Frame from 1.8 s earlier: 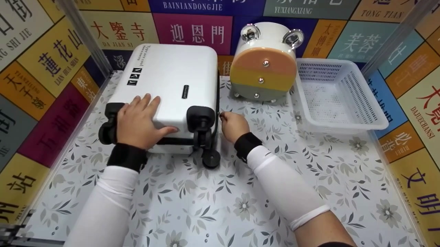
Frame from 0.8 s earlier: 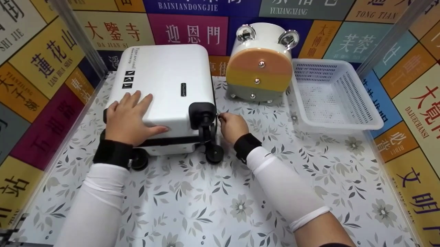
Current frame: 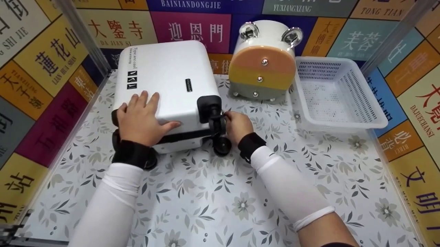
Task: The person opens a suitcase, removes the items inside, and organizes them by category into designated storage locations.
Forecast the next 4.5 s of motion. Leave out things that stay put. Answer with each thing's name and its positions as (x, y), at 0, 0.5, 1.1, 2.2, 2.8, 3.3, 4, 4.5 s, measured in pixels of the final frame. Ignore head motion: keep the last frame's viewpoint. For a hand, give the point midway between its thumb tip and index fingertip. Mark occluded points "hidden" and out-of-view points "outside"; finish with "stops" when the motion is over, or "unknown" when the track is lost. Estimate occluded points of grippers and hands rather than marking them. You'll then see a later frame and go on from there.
left hand: (173, 105) (169, 104) (163, 107) (167, 106) (169, 106) (170, 107) (175, 108) (161, 106)
right hand: (229, 113) (231, 112) (231, 114) (237, 120) (237, 123) (235, 123) (236, 115) (238, 112)

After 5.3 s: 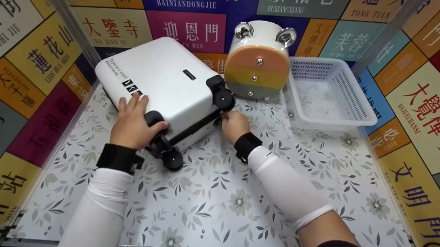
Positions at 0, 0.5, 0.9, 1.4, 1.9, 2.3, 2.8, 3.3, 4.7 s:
white wheeled suitcase: (160, 90) (158, 91) (158, 91) (157, 89) (155, 93) (156, 94) (153, 97) (156, 98) (152, 104)
left hand: (162, 106) (169, 108) (158, 117) (167, 117) (174, 114) (168, 113) (175, 114) (174, 110) (167, 115)
right hand: (228, 115) (228, 112) (228, 111) (226, 112) (223, 112) (223, 112) (224, 116) (229, 122) (224, 131)

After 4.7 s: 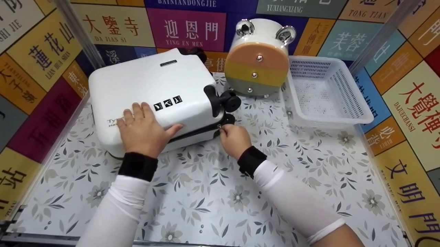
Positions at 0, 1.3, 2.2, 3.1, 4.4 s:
white wheeled suitcase: (153, 100) (155, 98) (149, 91) (152, 88) (176, 82)
left hand: (167, 111) (225, 95) (190, 129) (152, 122) (163, 98)
right hand: (224, 128) (251, 112) (263, 110) (262, 113) (263, 115)

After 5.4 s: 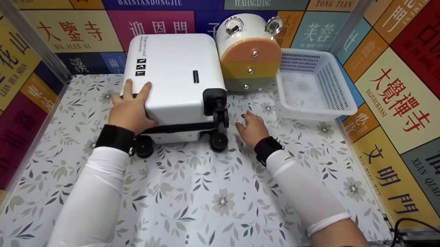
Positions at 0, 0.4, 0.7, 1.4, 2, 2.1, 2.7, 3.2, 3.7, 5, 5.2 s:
white wheeled suitcase: (176, 84) (177, 84) (175, 83) (173, 81) (168, 80) (168, 79) (164, 77) (162, 75) (161, 74) (125, 84) (124, 86)
left hand: (159, 99) (162, 99) (166, 100) (194, 100) (186, 97) (186, 97) (180, 98) (169, 87) (164, 83) (59, 85) (51, 88)
right hand: (243, 116) (229, 120) (223, 128) (216, 127) (218, 126) (218, 125) (219, 122) stops

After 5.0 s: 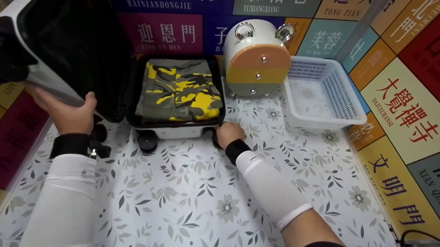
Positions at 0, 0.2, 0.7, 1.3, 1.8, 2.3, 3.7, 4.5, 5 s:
white wheeled suitcase: (132, 86) (131, 88) (129, 90) (128, 94) stops
left hand: (67, 85) (59, 88) (62, 101) (69, 118) (69, 119) (133, 91) (151, 92) (155, 94) (159, 94)
right hand: (224, 125) (224, 124) (223, 124) (223, 124) (229, 116) (217, 92) (211, 93) (208, 87) (200, 97)

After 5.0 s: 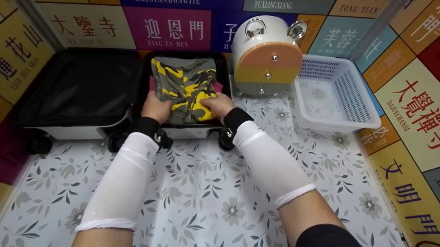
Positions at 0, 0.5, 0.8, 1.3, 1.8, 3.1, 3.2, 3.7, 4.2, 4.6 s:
yellow and gray camouflage garment: (185, 89) (185, 85) (189, 78) (209, 66) (240, 61) (351, 85) (347, 81) (339, 96) stops
left hand: (165, 93) (173, 91) (179, 89) (199, 84) (233, 79) (273, 94) (251, 88) (188, 90) (167, 97) (166, 98)
right hand: (207, 97) (210, 97) (217, 90) (238, 84) (265, 78) (367, 84) (368, 79) (368, 98) (362, 89) (255, 88)

